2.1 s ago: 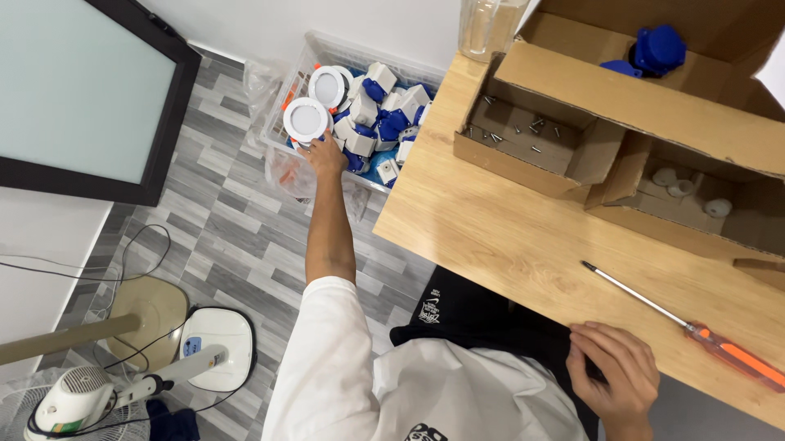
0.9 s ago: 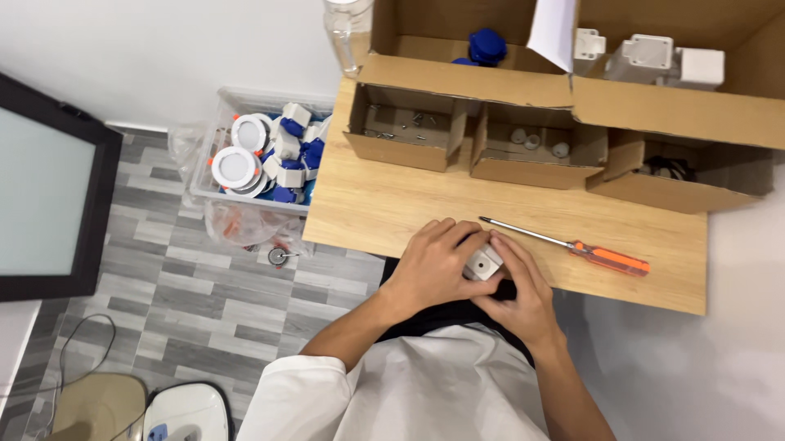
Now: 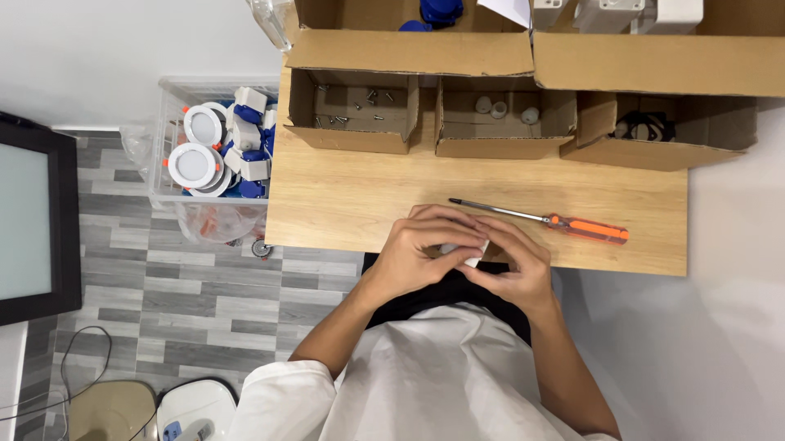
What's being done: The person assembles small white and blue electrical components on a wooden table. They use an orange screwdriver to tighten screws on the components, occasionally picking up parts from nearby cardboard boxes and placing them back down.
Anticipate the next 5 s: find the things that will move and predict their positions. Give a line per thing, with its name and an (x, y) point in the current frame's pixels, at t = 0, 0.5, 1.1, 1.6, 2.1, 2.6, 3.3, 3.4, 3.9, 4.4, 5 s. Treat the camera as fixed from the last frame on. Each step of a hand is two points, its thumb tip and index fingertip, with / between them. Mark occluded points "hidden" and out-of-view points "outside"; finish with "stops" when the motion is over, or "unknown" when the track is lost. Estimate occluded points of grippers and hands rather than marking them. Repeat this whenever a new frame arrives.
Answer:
left hand: (483, 253)/(485, 247) (475, 254)/(490, 255) (477, 256)/(492, 265) (482, 264)/(495, 264) (484, 259)/(492, 257) (478, 263)/(479, 254) (484, 258)/(480, 246) (486, 264)/(482, 245) (486, 262)/(487, 234) (480, 256)/(489, 247) (466, 260)/(482, 263)

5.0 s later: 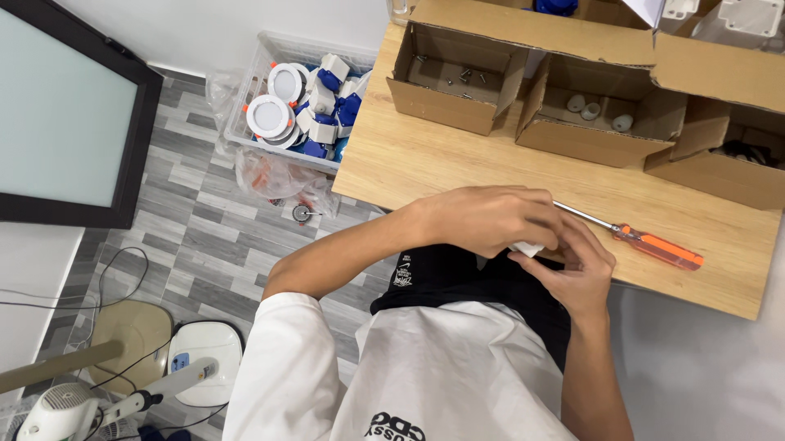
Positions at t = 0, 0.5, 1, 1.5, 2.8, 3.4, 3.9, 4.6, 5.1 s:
white socket box with blue cover: (527, 246) (540, 238) (537, 241) (534, 244) (536, 230) (528, 229) (505, 202) (525, 195) (522, 197)
orange-handled screwdriver: (611, 228) (611, 228) (611, 228) (611, 228) (611, 228) (611, 228) (634, 238) (656, 250) (627, 254)
white plastic cable gland: hidden hidden (533, 235) hidden (639, 113) stops
left hand: (536, 244)/(553, 249) (552, 260)/(558, 232) (549, 251)/(551, 227) (545, 242)/(557, 241) (554, 233)/(570, 227) (523, 236)/(540, 241) (494, 233)/(532, 193) (542, 229)/(530, 181) (544, 229)/(524, 184)
right hand: (514, 251)/(543, 226) (515, 249)/(543, 224) (514, 248)/(548, 219) (517, 249)/(548, 223) (517, 255)/(552, 219) (632, 256)/(675, 226) (662, 259)/(688, 250) (727, 268)/(735, 272) (686, 265)/(700, 274)

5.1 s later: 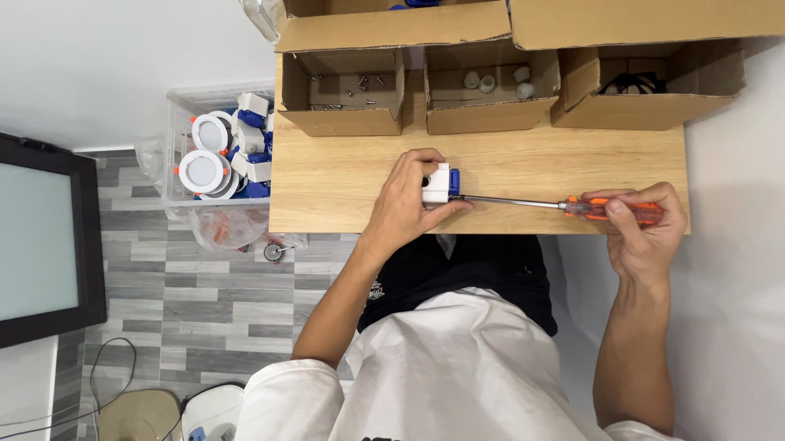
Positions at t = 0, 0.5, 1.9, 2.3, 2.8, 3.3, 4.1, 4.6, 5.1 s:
right hand: (611, 201)/(625, 205) (608, 198)/(623, 203) (596, 211)/(586, 208) (591, 223)/(594, 202) (593, 225)/(602, 213) (590, 223)/(593, 212) (591, 228)/(601, 217) (591, 227)/(596, 217) (598, 216)/(593, 218)

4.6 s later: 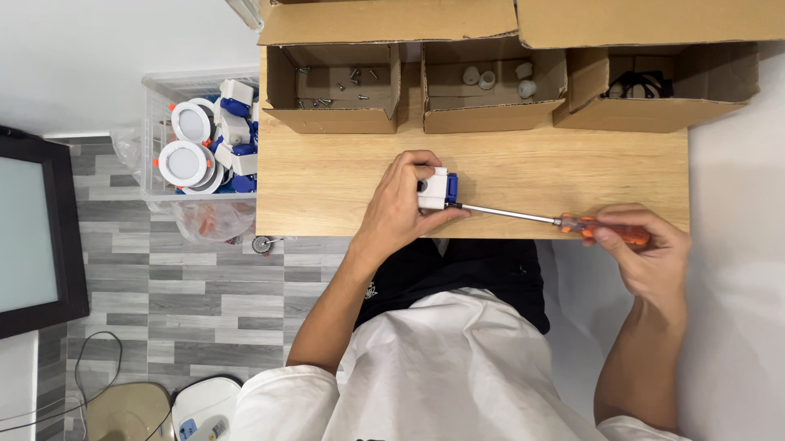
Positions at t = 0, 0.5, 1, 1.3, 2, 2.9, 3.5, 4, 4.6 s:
orange-handled screwdriver: (556, 222) (554, 222) (555, 224) (557, 222) (557, 222) (557, 228) (556, 228) (555, 230) (568, 232)
left hand: (468, 218)/(433, 173) (467, 218)/(432, 174) (468, 217)/(433, 174) (468, 217)/(433, 175) (467, 216)/(432, 175) (466, 215)/(432, 176) (465, 212)/(433, 176) (462, 211)/(431, 178) (474, 222)/(470, 193)
right hand: (596, 232)/(602, 222) (604, 221)/(598, 223) (609, 222)/(595, 222) (592, 237)/(604, 223) (593, 243)/(604, 225) (598, 236)/(597, 227) (595, 240)/(595, 230) (589, 249)/(596, 234) (605, 258)/(619, 245)

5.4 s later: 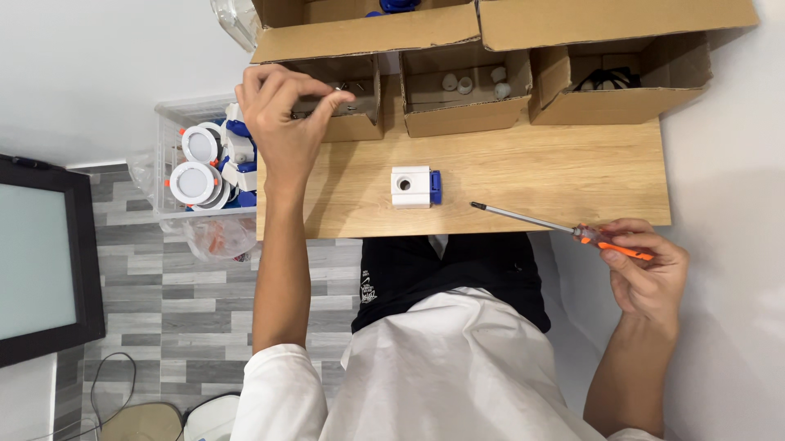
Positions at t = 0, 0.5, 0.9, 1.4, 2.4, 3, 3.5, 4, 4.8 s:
white socket box with blue cover: (416, 186) (419, 185) (423, 198) (427, 203) stops
orange-handled screwdriver: (565, 229) (559, 223) (564, 227) (554, 227) (551, 230) stops
left hand: (354, 86)/(326, 97) (441, 207)/(421, 155) (452, 220)/(431, 181) (451, 226)/(441, 195) (454, 236)/(447, 198) stops
right hand: (606, 254)/(620, 243) (621, 242)/(616, 230) (638, 234)/(621, 229) (622, 231)/(608, 228) (616, 227)/(598, 229) (589, 243)/(586, 228) (592, 226)/(576, 224) (600, 229)/(582, 220) (595, 218)/(585, 228)

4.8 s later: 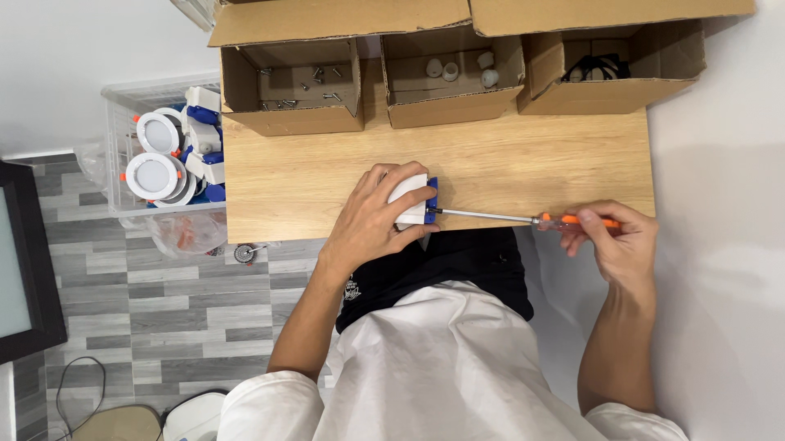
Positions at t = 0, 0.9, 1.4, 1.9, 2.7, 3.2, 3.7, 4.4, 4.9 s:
left hand: (437, 226)/(433, 193) (436, 227)/(433, 194) (437, 227)/(433, 194) (437, 227)/(433, 194) (437, 227)/(433, 194) (437, 228)/(433, 194) (434, 224)/(432, 195) (426, 215)/(430, 195) (426, 214)/(430, 195)
right hand: (581, 209)/(571, 219) (570, 236)/(580, 222) (568, 236)/(578, 224) (568, 236)/(579, 219) (571, 236)/(575, 220) (566, 240)/(580, 223) (568, 238)/(577, 229) (573, 240)/(584, 223) (567, 243)/(579, 231)

